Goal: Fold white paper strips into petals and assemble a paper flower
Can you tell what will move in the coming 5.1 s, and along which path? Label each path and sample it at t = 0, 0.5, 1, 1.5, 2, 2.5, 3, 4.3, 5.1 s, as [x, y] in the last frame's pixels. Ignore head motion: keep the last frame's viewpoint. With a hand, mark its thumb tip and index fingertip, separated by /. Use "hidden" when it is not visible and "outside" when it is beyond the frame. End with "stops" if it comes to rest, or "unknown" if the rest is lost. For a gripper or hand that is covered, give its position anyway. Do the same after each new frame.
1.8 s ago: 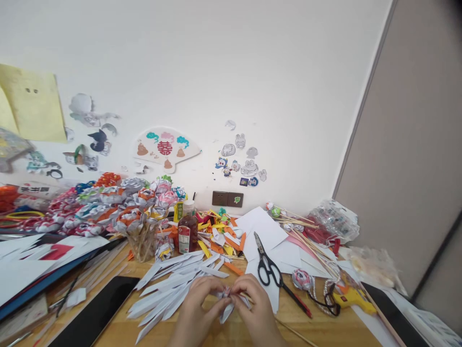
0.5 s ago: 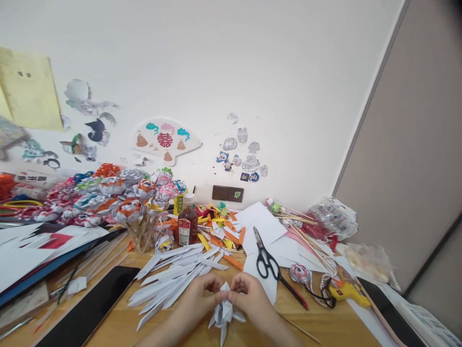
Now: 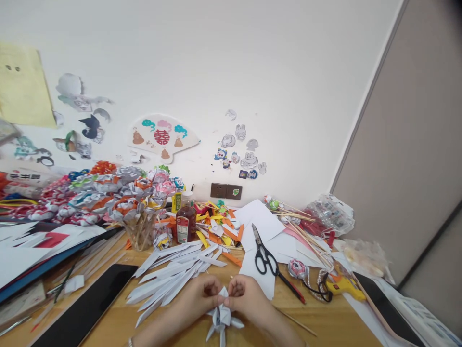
white folded paper flower: [222, 314] [221, 312] [220, 316] [219, 316] [216, 311] [213, 313] [213, 313] [212, 311] [212, 302]
left hand: [225, 299]/[219, 299] [224, 306]/[219, 299] [221, 307]/[217, 306] [222, 310]/[220, 307] [219, 292]/[221, 294] [221, 296]/[215, 291] [224, 294]/[215, 293] [222, 292]/[214, 288] [217, 280]/[212, 279]
right hand: [222, 304]/[229, 295] [221, 303]/[227, 294] [227, 307]/[226, 299] [226, 308]/[223, 301] [223, 301]/[218, 298] [215, 300]/[212, 306] [218, 304]/[213, 300] [231, 310]/[208, 301] [234, 303]/[209, 291]

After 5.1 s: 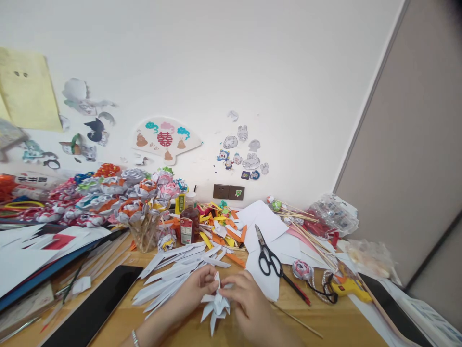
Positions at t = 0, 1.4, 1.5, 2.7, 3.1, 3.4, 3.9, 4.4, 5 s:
white folded paper flower: [217, 304] [232, 310] [230, 313] [224, 301] [225, 302] [224, 303] [224, 316] stops
left hand: [221, 281]/[217, 281] [233, 297]/[232, 294] [235, 301]/[233, 296] [228, 285]/[226, 283] [228, 287]/[226, 286] [229, 288]/[227, 286] [231, 298]/[221, 299] [229, 297]/[221, 298] [227, 303]/[222, 303]
right hand: [239, 305]/[215, 293] [239, 286]/[233, 288] [238, 288]/[232, 290] [232, 292]/[230, 291] [229, 291]/[231, 290] [229, 293]/[232, 289] [224, 305]/[231, 297] [224, 304]/[231, 297] [228, 308]/[229, 300]

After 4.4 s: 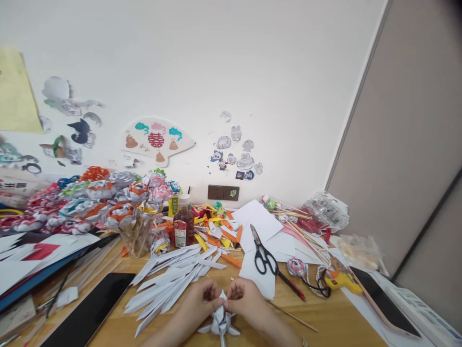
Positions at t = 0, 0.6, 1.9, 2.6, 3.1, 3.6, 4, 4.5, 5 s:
right hand: [220, 306]/[227, 299] [225, 310]/[225, 301] [224, 308]/[221, 305] [225, 309]/[218, 307] [223, 311]/[217, 303] [219, 304]/[215, 310] [223, 306]/[215, 303] [223, 303]/[214, 301] [225, 307]/[217, 313]

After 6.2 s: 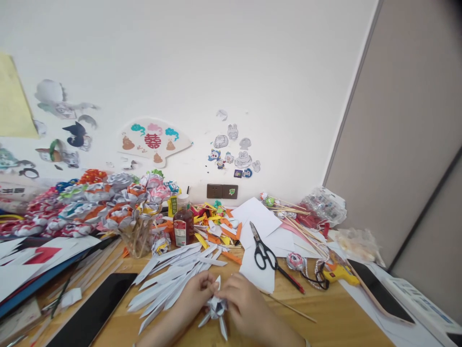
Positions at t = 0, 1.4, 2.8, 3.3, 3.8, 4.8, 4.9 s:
right hand: [227, 299]/[212, 301] [227, 291]/[217, 292] [225, 298]/[224, 304] [233, 309]/[214, 306] [232, 300]/[216, 299] [228, 306]/[210, 307] [230, 303]/[211, 302]

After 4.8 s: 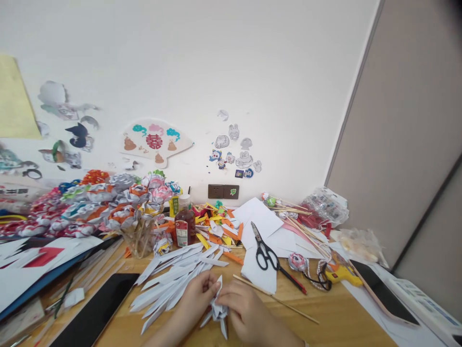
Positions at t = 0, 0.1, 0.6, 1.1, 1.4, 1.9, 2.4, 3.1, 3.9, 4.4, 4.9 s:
white folded paper flower: [219, 307] [219, 305] [217, 303] [218, 305] [218, 300] [222, 281] [229, 280] [222, 274] [230, 269] stops
left hand: [226, 279]/[217, 289] [225, 278]/[217, 288] [220, 279]/[217, 287] [223, 281]/[220, 290] [222, 278]/[219, 288] [217, 269]/[213, 273] [222, 274]/[217, 279] [221, 273]/[217, 279] [221, 273]/[212, 283] [223, 277]/[220, 293] [224, 276]/[220, 293]
right hand: [230, 307]/[212, 308] [232, 304]/[213, 302] [213, 323]/[212, 305] [224, 306]/[218, 311] [223, 303]/[218, 309] [234, 277]/[228, 270] [237, 269]/[237, 269] [239, 272]/[233, 255] [242, 262]/[237, 265] [244, 261]/[240, 266] [246, 259]/[239, 254]

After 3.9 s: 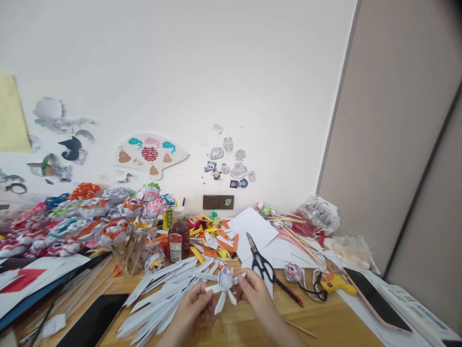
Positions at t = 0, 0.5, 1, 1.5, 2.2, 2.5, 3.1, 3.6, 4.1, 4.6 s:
left hand: [216, 288]/[207, 300] [219, 292]/[215, 310] [219, 291]/[215, 311] [220, 292]/[215, 313] [212, 297]/[217, 297] [211, 297]/[216, 290] [211, 292]/[214, 284] [211, 290]/[214, 282] [214, 286]/[216, 289] [219, 298]/[224, 300]
right hand: [238, 275]/[233, 279] [240, 274]/[236, 280] [242, 272]/[235, 267] [237, 279]/[232, 276] [240, 276]/[239, 275] [239, 277]/[239, 274] [238, 278]/[240, 276] [237, 280]/[239, 278] [240, 274]/[241, 276] [238, 283]/[230, 284]

